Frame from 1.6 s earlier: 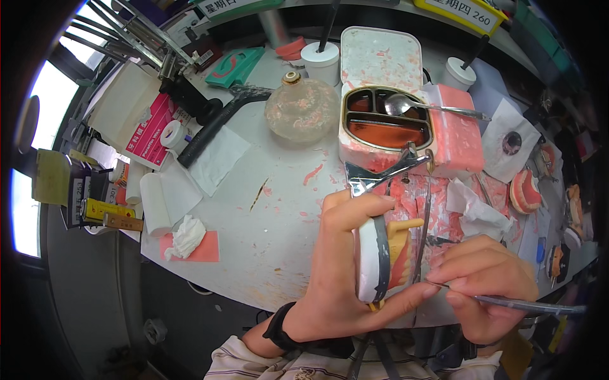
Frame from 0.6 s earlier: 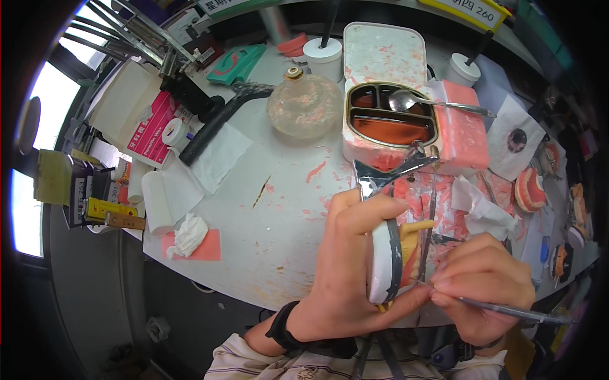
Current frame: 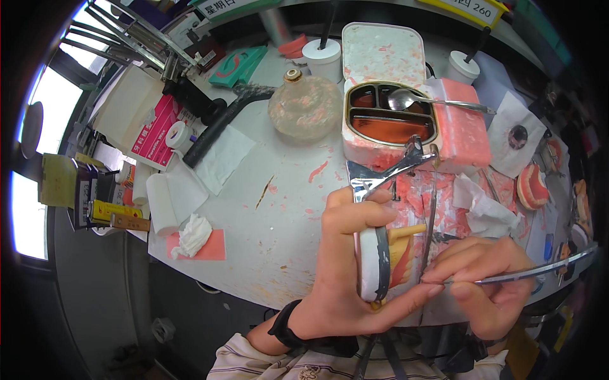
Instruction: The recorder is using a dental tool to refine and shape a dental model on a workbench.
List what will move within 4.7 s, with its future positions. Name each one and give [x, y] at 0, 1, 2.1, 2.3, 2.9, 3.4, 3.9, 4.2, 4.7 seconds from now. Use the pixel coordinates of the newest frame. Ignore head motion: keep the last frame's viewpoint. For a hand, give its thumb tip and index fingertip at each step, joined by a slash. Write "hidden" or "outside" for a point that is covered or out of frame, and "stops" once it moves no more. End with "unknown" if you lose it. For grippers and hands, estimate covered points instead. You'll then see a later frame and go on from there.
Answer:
metal wax carving tool: [516, 275] [495, 305] [503, 295] [498, 297] [505, 284] [506, 259] [507, 269] [505, 292] [495, 294]
left hand: [424, 281]/[394, 207] [418, 287]/[393, 218] [424, 285]/[393, 225] [423, 282]/[398, 226] [427, 278]/[385, 217] [428, 280]/[381, 219] [425, 284]/[374, 217] [422, 282]/[383, 223] [422, 277]/[393, 221]
right hand: [443, 286]/[454, 273] [425, 292]/[435, 276] [427, 284]/[438, 270] [425, 285]/[436, 272] [435, 278]/[444, 269] [440, 267]/[444, 258] [449, 282]/[456, 271] [433, 283]/[445, 271] [424, 286]/[432, 272]

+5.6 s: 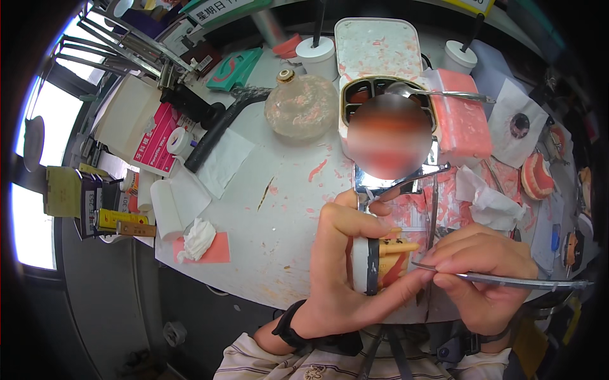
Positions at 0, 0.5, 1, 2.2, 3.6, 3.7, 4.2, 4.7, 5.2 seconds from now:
metal wax carving tool: [504, 280] [497, 289] [505, 271] [486, 291] [499, 272] [503, 267] [500, 281] [493, 292] [518, 245]
left hand: [422, 274]/[381, 223] [423, 272]/[387, 225] [424, 267]/[383, 221] [424, 264]/[386, 223] [422, 263]/[379, 219] [421, 264]/[375, 220] [420, 272]/[374, 225] [422, 268]/[381, 225] [417, 272]/[368, 224]
right hand: [431, 272]/[443, 259] [421, 277]/[432, 261] [425, 269]/[438, 258] [419, 268]/[431, 256] [421, 258]/[436, 248] [429, 260]/[442, 248] [422, 271]/[436, 258] [417, 268]/[430, 253] [444, 264]/[449, 257]

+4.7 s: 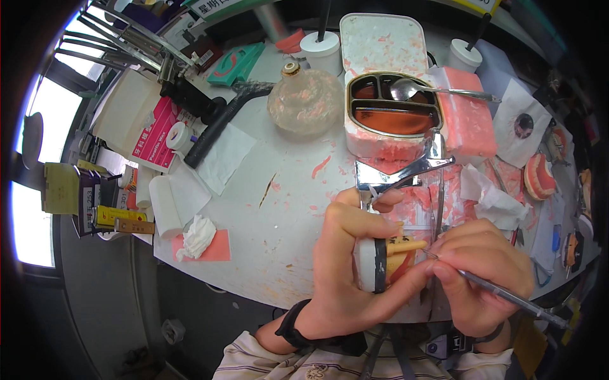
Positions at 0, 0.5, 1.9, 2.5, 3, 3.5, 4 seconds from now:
denture model on metal articulator: [384, 262] [379, 260] [255, 64] [264, 62] [266, 53] [267, 44] [268, 42]
metal wax carving tool: [501, 292] [525, 245] hidden hidden hidden hidden hidden
left hand: [430, 267]/[390, 224] [424, 271]/[377, 223] [243, 90]/[261, 35] [246, 89]/[275, 33] [252, 81]/[274, 25] [263, 75]/[268, 16] [272, 81]/[259, 5]
right hand: [425, 268]/[439, 253] [453, 264]/[458, 257] unknown

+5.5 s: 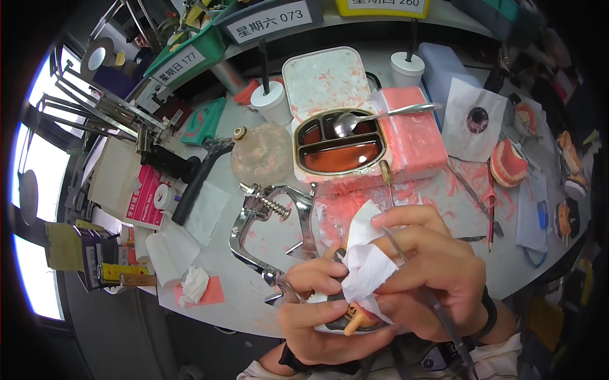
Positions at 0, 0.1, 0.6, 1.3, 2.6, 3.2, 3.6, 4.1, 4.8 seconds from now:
denture model on metal articulator: [348, 306] [348, 299] [349, 288] [355, 292] [369, 286] [358, 282] [357, 277] [364, 282] [337, 278]
metal wax carving tool: [433, 299] [437, 298] [466, 277] [442, 302] [460, 278] [449, 289] [440, 290] [461, 269] [469, 260]
white wiping tissue: [367, 263] [376, 261] [411, 231] [382, 259] [412, 220] [394, 260] [395, 258] [423, 213] [428, 206]
left hand: [395, 321]/[332, 301] [388, 327]/[318, 291] [374, 329]/[310, 278] [394, 320]/[333, 291] [396, 323]/[331, 285] [386, 318]/[323, 276] [393, 313]/[328, 283] [389, 327]/[320, 278] [328, 309]/[290, 251]
right hand: [370, 304]/[379, 290] [377, 301]/[388, 282] [433, 237]/[427, 233] [384, 283]/[395, 276] [423, 239]/[425, 235] [398, 280]/[410, 265] [390, 291]/[402, 266] [427, 235]/[433, 228] [441, 215]/[446, 192]

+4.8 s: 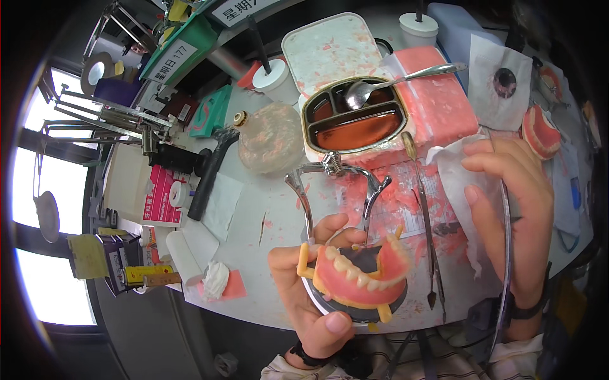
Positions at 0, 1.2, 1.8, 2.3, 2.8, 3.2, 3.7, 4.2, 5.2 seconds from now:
denture model on metal articulator: [358, 275] [160, 219] [219, 110] [230, 101] [230, 102] [227, 106] [184, 231] [302, 267] [366, 277]
metal wax carving tool: [507, 252] [521, 259] [529, 202] [524, 199] [542, 218] [546, 223] [564, 110] [556, 88] [500, 325]
left hand: [346, 315]/[306, 245] [130, 251]/[155, 178] [256, 156]/[219, 82] [265, 147]/[230, 71] [266, 146]/[229, 73] [258, 147]/[223, 79] [243, 250]/[146, 164] [280, 368]/[259, 207] [423, 308]/[336, 238]
right hand: [477, 196]/[482, 168] [503, 249]/[465, 212] [543, 216]/[496, 200] [551, 209]/[524, 196] [539, 233]/[519, 198] [524, 237]/[511, 223] [529, 100]/[522, 99] [515, 81]/[513, 78] [419, 327]/[424, 311]

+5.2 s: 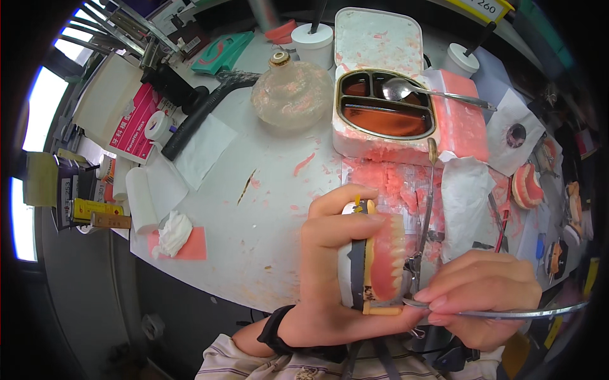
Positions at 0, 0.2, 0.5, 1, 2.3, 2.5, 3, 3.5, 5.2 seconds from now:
denture model on metal articulator: [373, 261] [376, 262] [378, 261] [380, 259] [388, 259] [381, 257] [373, 253] [383, 255] hidden
metal wax carving tool: [500, 314] [489, 314] [489, 313] [490, 308] [500, 310] [493, 305] [502, 286] [495, 303] [494, 306]
left hand: [415, 302]/[360, 213] [412, 297]/[369, 217] [416, 303]/[376, 217] [412, 295]/[380, 217] [411, 286]/[390, 221] [408, 284]/[386, 220] [414, 284]/[378, 217] [409, 284]/[390, 220] unknown
right hand: [422, 317]/[433, 300] [416, 312]/[424, 299] [415, 310]/[423, 300] [417, 309]/[427, 298] [416, 299]/[427, 289] [413, 296]/[423, 286] [432, 292]/[449, 279] [414, 295]/[425, 284] [413, 294]/[426, 281]

